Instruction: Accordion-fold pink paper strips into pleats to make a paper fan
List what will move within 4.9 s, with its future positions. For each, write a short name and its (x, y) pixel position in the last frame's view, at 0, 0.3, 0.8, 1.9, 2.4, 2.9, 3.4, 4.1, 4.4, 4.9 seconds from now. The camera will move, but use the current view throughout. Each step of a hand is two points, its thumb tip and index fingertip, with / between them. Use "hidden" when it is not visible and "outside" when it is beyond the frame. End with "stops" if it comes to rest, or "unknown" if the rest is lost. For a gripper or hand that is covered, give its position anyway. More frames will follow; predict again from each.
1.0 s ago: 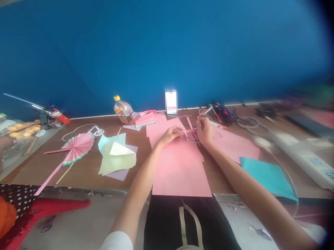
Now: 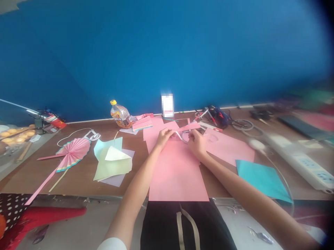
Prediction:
pleated pink paper strip: (187, 128) (185, 126) (184, 128) (182, 133) stops
white tape roll: (187, 137) (185, 137) (189, 136) (193, 130) (193, 130) (192, 130) (192, 131) (197, 130) stops
right hand: (192, 137)/(189, 136) (183, 139)/(182, 139) (188, 136)/(189, 136) (192, 130)/(191, 133) (192, 130)/(192, 135) (191, 130)/(192, 134) (192, 130)/(192, 133) (194, 128)/(195, 128) (194, 129)/(195, 130) (194, 131)/(194, 133)

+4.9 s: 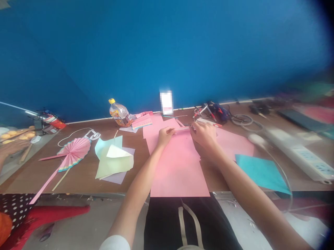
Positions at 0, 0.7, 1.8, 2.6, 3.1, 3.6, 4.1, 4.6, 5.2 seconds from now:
pleated pink paper strip: (182, 131) (181, 127) (181, 128) (177, 129) (176, 129) (173, 128) (173, 128) stops
white tape roll: (195, 127) (196, 124) (197, 122) (190, 122) (188, 124) (187, 127) stops
left hand: (176, 130)/(176, 129) (174, 129)/(175, 128) (169, 126)/(170, 129) (173, 126)/(171, 125) (180, 131)/(178, 128) (175, 128)/(174, 128) (177, 129)/(176, 128) (174, 127)/(173, 124) (174, 129)/(173, 126)
right hand: (194, 127)/(194, 130) (194, 127)/(194, 130) (203, 121)/(199, 117) (182, 134)/(182, 128) (184, 132)/(182, 131) (185, 132)/(184, 131) (185, 131)/(183, 129) (187, 130)/(185, 129) (185, 131)/(183, 125)

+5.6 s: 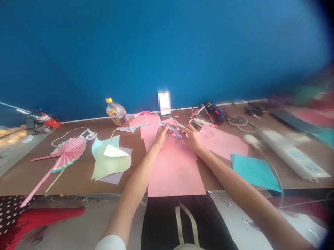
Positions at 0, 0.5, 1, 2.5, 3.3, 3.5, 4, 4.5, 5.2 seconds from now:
pleated pink paper strip: (170, 128) (167, 128) (164, 130) (168, 127) (166, 120) (170, 121) (173, 124) (176, 126) (178, 129)
left hand: (168, 125)/(171, 125) (168, 127)/(168, 127) (164, 123)/(166, 126) (170, 129)/(170, 123) (167, 131)/(164, 123) (168, 128)/(169, 123) (169, 128)/(168, 128) (169, 128)/(169, 129) (172, 133)/(173, 132)
right hand: (181, 132)/(179, 129) (184, 130)/(181, 129) (190, 127)/(192, 125) (180, 136)/(180, 136) (181, 134)/(179, 136) (182, 133)/(180, 135) (186, 129)/(187, 130) (185, 131)/(186, 131) (183, 132)/(184, 133)

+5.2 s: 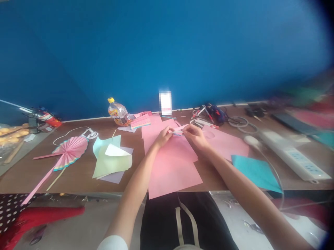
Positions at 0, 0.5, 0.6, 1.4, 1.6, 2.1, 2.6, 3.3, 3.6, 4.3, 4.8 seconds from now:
white tape roll: hidden hidden hidden hidden hidden (187, 121) (188, 123) (197, 127) (201, 124) hidden hidden
left hand: (173, 133)/(174, 132) (172, 132)/(173, 133) (173, 133)/(173, 132) (172, 132)/(173, 131) (171, 130)/(170, 127) (174, 131)/(175, 129) (174, 130)/(173, 129) (167, 126)/(165, 127) (164, 126)/(163, 126) (170, 130)/(170, 130) (174, 131)/(175, 130)
right hand: (184, 132)/(185, 133) (185, 132)/(184, 132) (184, 133)/(183, 134) (187, 130)/(184, 132) (191, 128)/(186, 128) (182, 132)/(180, 128) (186, 130)/(185, 131) (202, 122)/(203, 129) (207, 121)/(208, 124) (185, 132)/(182, 132) (184, 134)/(181, 133)

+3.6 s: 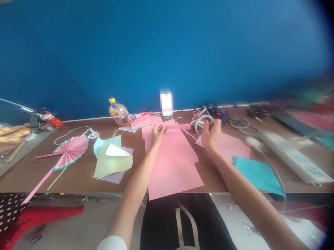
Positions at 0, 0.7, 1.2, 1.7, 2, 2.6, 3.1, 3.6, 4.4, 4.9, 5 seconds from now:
left hand: (165, 126)/(163, 127) (171, 130)/(171, 131) (175, 132)/(176, 131) (177, 132)/(177, 131) (176, 131)/(176, 132) (177, 132)/(176, 133) (178, 132)/(176, 133) (178, 132)/(174, 129) (174, 130)/(173, 129) (172, 129)/(171, 128) (172, 129)/(170, 128)
right hand: (208, 122)/(209, 125) (186, 133)/(183, 132) (185, 134)/(182, 134) (184, 134)/(181, 133) (184, 134)/(181, 132) (185, 132)/(183, 131) (185, 133)/(183, 133) (185, 133)/(184, 134) (188, 130)/(188, 130) (193, 128)/(192, 129) (193, 128)/(192, 129)

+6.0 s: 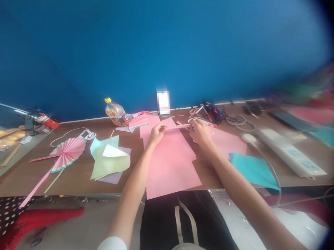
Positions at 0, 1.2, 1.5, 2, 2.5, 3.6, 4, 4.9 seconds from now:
pleated pink paper strip: (177, 127) (176, 128) (176, 129) (175, 123) (172, 121) (179, 128) stops
left hand: (167, 130)/(167, 127) (167, 132)/(169, 131) (174, 133)/(171, 125) (170, 130)/(171, 128) (170, 129)/(169, 129) (175, 132)/(177, 134) stops
right hand: (192, 126)/(190, 124) (189, 128)/(188, 130) (186, 130)/(185, 131) (184, 130)/(183, 130) (184, 130)/(183, 131) (190, 126)/(186, 123) stops

